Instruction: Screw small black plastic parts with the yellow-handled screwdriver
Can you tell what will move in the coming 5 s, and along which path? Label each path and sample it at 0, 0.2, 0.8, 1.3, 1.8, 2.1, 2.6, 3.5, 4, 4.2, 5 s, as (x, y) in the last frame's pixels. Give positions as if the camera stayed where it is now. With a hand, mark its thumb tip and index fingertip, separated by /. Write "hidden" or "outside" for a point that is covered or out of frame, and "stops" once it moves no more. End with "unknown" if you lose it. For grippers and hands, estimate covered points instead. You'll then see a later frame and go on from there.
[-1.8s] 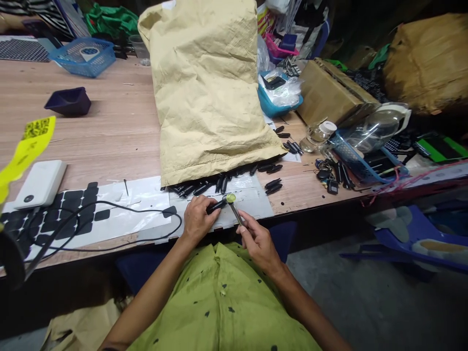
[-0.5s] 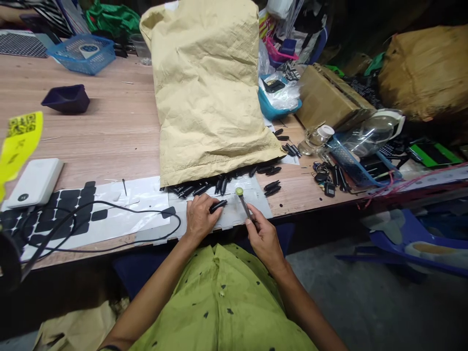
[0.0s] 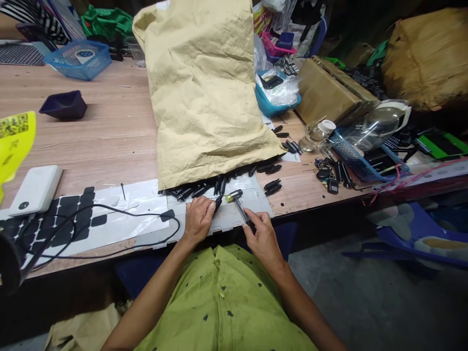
small yellow-tipped mallet: (241, 210) (242, 210) (241, 209) (241, 209) (241, 210) (241, 210) (240, 210) (240, 209) (236, 214) (228, 216) (230, 214)
black plastic part: (217, 204) (216, 205) (209, 212) (211, 215) (217, 230) (217, 245) hidden hidden hidden hidden hidden
left hand: (213, 202)/(216, 210) (212, 202)/(214, 211) (213, 205)/(215, 213) (214, 207)/(216, 215) (221, 224)/(221, 234) (217, 248)/(218, 249) (215, 247)/(216, 250) (201, 209)/(202, 205) (211, 207)/(213, 201) (212, 207)/(215, 202) (214, 206)/(217, 200)
right hand: (245, 223)/(241, 209) (245, 223)/(241, 209) (245, 222)/(240, 208) (245, 222)/(240, 208) (245, 222)/(240, 208) (245, 222)/(240, 208) (244, 222)/(239, 208) (244, 221)/(239, 208) (240, 228)/(232, 214) (235, 230)/(225, 215) (238, 228)/(228, 213)

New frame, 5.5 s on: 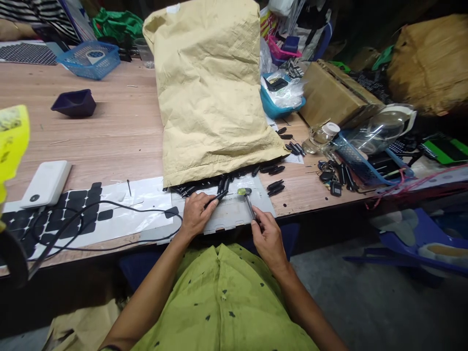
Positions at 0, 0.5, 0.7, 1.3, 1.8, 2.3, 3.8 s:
black plastic part: (217, 198) (219, 199) (225, 229) hidden hidden hidden hidden
black plastic part: hidden hidden hidden hidden (221, 191) (221, 201) (221, 202)
left hand: (215, 200)/(218, 199) (213, 203)/(217, 206) (223, 230)/(224, 227) (224, 196)/(221, 195) (217, 195)/(214, 196) (217, 205)/(217, 200) (216, 205)/(219, 201)

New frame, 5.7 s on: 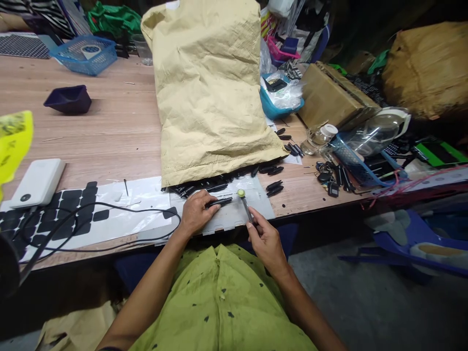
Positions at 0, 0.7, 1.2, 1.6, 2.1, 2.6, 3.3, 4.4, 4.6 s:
black plastic part: (221, 202) (229, 243) hidden hidden hidden hidden hidden hidden hidden
black plastic part: hidden hidden hidden (215, 189) (219, 201) (216, 202) (219, 201) (217, 240) hidden
left hand: (217, 204)/(218, 202) (224, 243)/(224, 239) (211, 196)/(211, 194) (212, 192)/(211, 189) (217, 203)/(217, 200) (216, 203)/(219, 201) (217, 203)/(217, 201) (218, 241)/(219, 238) (215, 239)/(217, 237)

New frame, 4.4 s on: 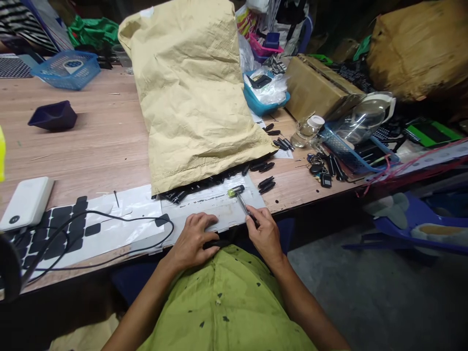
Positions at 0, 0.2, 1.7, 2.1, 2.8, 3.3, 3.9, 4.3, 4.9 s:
small yellow-tipped mallet: (244, 205) (242, 205) (236, 215) (246, 215) (242, 212) (242, 212) (229, 216) (237, 211) (249, 203)
black plastic part: hidden hidden (238, 185) (219, 192) (211, 200) (215, 204) (212, 204) (216, 202) (217, 201)
black plastic part: (265, 181) (265, 181) (241, 177) (236, 181) stops
left hand: (216, 244)/(217, 241) (213, 242)/(216, 239) (234, 185)/(237, 187) (214, 196)/(218, 193) (209, 203)/(211, 199) (213, 207)/(216, 203) (212, 207)/(217, 205) (213, 207)/(217, 204) (214, 203)/(216, 202)
right hand: (249, 216)/(243, 206) (248, 216)/(242, 206) (247, 225)/(238, 217) (253, 228)/(247, 222) (245, 227)/(241, 217) (243, 226)/(238, 215) (236, 229)/(225, 214) (242, 225)/(233, 210) (252, 215)/(246, 202)

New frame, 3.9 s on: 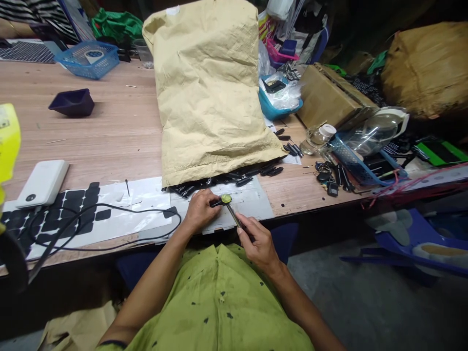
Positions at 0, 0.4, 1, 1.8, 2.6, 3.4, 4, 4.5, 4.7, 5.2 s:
small yellow-tipped mallet: (234, 214) (242, 210) (253, 204) (251, 206) (250, 206) (251, 207) (231, 214) (236, 211) (234, 213) (251, 205)
black plastic part: (216, 202) (221, 201) (222, 199) (224, 230) hidden hidden hidden hidden hidden hidden
black plastic part: hidden hidden hidden hidden (187, 190) (216, 202) (213, 202) (216, 201) (215, 202) (219, 198)
left hand: (217, 205)/(221, 203) (218, 205)/(221, 202) (219, 201)/(220, 200) (219, 231)/(220, 229) (188, 190)/(189, 186) (214, 203)/(214, 199) (215, 204)/(217, 201) (216, 204)/(217, 202) (216, 204)/(217, 202) (214, 197)/(215, 205)
right hand: (240, 228)/(230, 212) (246, 225)/(238, 210) (255, 216)/(250, 203) (253, 218)/(249, 205) (253, 218)/(248, 206) (251, 219)/(249, 205) (235, 229)/(227, 216) (240, 227)/(233, 213) (240, 229)/(232, 216) (253, 219)/(249, 206)

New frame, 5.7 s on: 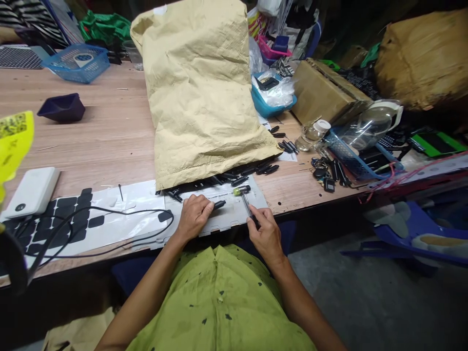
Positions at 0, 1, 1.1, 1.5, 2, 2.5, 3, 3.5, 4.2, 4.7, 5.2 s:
small yellow-tipped mallet: (247, 205) (246, 204) (246, 204) (246, 204) (248, 204) (255, 206) (227, 213) (230, 214) (234, 209) (243, 204) (244, 205)
black plastic part: hidden hidden hidden (212, 191) (212, 204) (212, 202) (211, 203) (213, 203) (214, 201) stops
left hand: (213, 203)/(211, 214) (228, 173)/(221, 186) (226, 173)/(220, 184) (218, 198)/(212, 208) (211, 209)/(207, 201) (211, 204)/(212, 199) (214, 205)/(216, 202) (215, 205)/(217, 201) (214, 204)/(217, 200) (214, 204)/(216, 200) (212, 199)/(214, 202)
right hand: (251, 217)/(245, 206) (250, 217)/(244, 205) (250, 216)/(245, 205) (249, 216)/(244, 204) (249, 216)/(245, 204) (254, 221)/(251, 206) (230, 228)/(224, 214) (234, 229)/(227, 216) (236, 225)/(230, 211) (244, 217)/(241, 204) (249, 217)/(242, 207)

